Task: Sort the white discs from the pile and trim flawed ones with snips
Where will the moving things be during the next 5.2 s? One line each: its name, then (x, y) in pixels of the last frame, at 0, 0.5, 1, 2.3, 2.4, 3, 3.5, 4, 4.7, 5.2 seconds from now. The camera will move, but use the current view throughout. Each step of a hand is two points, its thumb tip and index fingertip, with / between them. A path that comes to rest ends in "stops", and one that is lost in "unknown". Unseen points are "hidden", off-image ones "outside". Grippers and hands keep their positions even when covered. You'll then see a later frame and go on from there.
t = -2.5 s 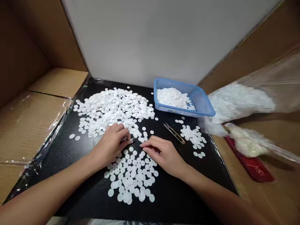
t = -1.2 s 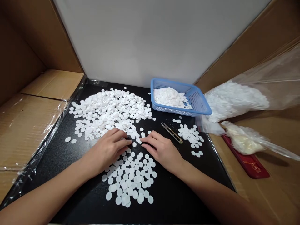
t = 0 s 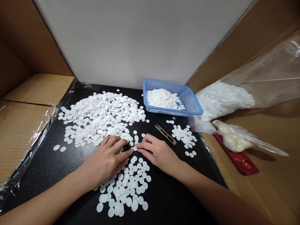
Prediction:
white disc: (143, 135) (143, 135) (143, 135) (143, 135) (143, 135) (143, 135) (134, 142) hidden hidden hidden
left hand: (126, 156)/(133, 150) (126, 150)/(131, 149) (126, 151)/(130, 150) (114, 146)/(112, 151) (115, 146)/(116, 151) (109, 141)/(111, 145) (111, 146)/(111, 147) (113, 150)/(113, 156) (116, 142)/(115, 148) (119, 150)/(117, 153)
right hand: (139, 148)/(134, 148) (139, 146)/(135, 146) (139, 147)/(141, 150) (135, 147)/(135, 150) (136, 151)/(136, 154) (138, 146)/(136, 150) (131, 141)/(130, 143) (132, 140)/(133, 141) (131, 140)/(131, 140) (141, 150)/(143, 154)

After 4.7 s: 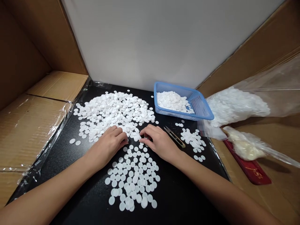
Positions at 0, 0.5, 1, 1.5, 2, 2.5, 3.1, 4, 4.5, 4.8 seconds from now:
left hand: (127, 139)/(126, 144) (130, 146)/(128, 150) (121, 131)/(125, 131) (121, 132)/(126, 132) (120, 134)/(127, 133) (128, 144)/(133, 146) (123, 139)/(131, 141) (135, 147)/(142, 143) (132, 144)/(134, 145) (129, 148)/(129, 149)
right hand: (141, 138)/(141, 138) (150, 149)/(154, 153) (149, 148)/(148, 151) (147, 149)/(147, 149) (188, 134)/(191, 139) (150, 145)/(139, 142) (159, 161)/(146, 150) (153, 141)/(140, 136) (146, 142)/(140, 141) (143, 137)/(141, 141)

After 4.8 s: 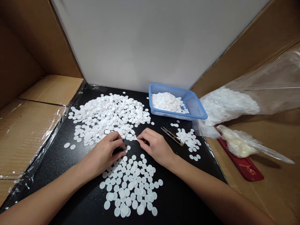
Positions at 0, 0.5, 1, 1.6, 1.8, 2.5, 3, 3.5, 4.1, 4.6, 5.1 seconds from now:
white disc: hidden hidden hidden hidden hidden hidden (132, 139) (132, 141) (131, 147) hidden hidden
left hand: (125, 151)/(124, 152) (128, 146)/(127, 148) (124, 147)/(125, 151) (125, 140)/(127, 143) (119, 136)/(121, 139) (119, 146)/(124, 150) (124, 146)/(130, 143) (123, 147)/(128, 148) (124, 145)/(128, 144) (118, 142)/(123, 144) (120, 146)/(127, 145)
right hand: (139, 140)/(136, 143) (140, 145)/(142, 150) (139, 141)/(139, 143) (136, 145)/(137, 148) (142, 138)/(140, 142) (132, 152)/(132, 155) (133, 147)/(136, 150) (134, 141)/(133, 142) (131, 153)/(129, 151) (132, 149)/(131, 157) (136, 141)/(136, 148)

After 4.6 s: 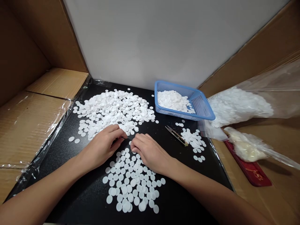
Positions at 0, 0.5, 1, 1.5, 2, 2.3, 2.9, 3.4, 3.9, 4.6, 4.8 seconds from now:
white disc: hidden hidden hidden hidden hidden (127, 135) (124, 150) stops
left hand: (122, 138)/(126, 140) (124, 142)/(130, 141) (128, 141)/(129, 144) (119, 138)/(129, 140) (121, 155)/(137, 153) (124, 138)/(128, 138) (126, 139)/(127, 143) (124, 138)/(129, 139) (121, 144)/(128, 149) (123, 137)/(122, 136) (123, 142)/(122, 141)
right hand: (135, 146)/(134, 153) (140, 138)/(139, 145) (205, 136)/(202, 135) (158, 141)/(149, 134) (141, 143)/(138, 145) (133, 135)/(132, 138) (140, 135)/(137, 138) (138, 141)/(133, 144) (140, 139)/(133, 143) (135, 149)/(134, 152) (134, 141)/(132, 143)

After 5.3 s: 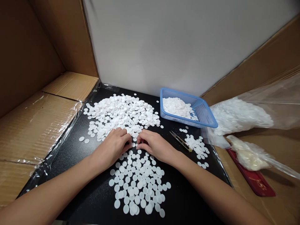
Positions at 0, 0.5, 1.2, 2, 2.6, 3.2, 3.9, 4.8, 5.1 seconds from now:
left hand: (130, 143)/(130, 145) (125, 140)/(127, 141) (126, 142)/(130, 144) (128, 138)/(131, 142) (133, 142)/(136, 143) (133, 140)/(135, 144) (128, 136)/(136, 138) (127, 149)/(137, 151) (130, 138)/(137, 139)
right hand: (137, 146)/(139, 146) (135, 146)/(131, 144) (143, 147)/(139, 147) (138, 147)/(137, 148) (147, 132)/(145, 133) (145, 138)/(146, 142) (149, 134)/(149, 137) (142, 147)/(142, 149) (143, 134)/(139, 132)

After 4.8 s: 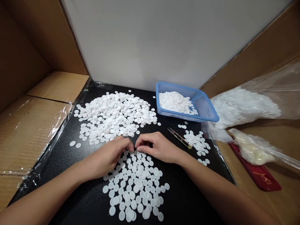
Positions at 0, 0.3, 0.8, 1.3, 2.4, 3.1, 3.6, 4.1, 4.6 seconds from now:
white disc: hidden hidden hidden hidden hidden hidden hidden (139, 138) (134, 142)
left hand: (120, 152)/(132, 154) (124, 141)/(130, 141) (125, 146)/(128, 148) (128, 148)/(129, 149) (125, 143)/(126, 139) (125, 148)/(125, 141) (117, 135)/(121, 139) (121, 140)/(126, 143) (123, 141)/(128, 143)
right hand: (137, 149)/(136, 151) (137, 134)/(133, 133) (138, 144)/(137, 147) (142, 139)/(144, 140) (152, 139)/(148, 140) (136, 146)/(133, 149) (143, 139)/(132, 136) (144, 138)/(137, 136) (136, 142)/(135, 145)

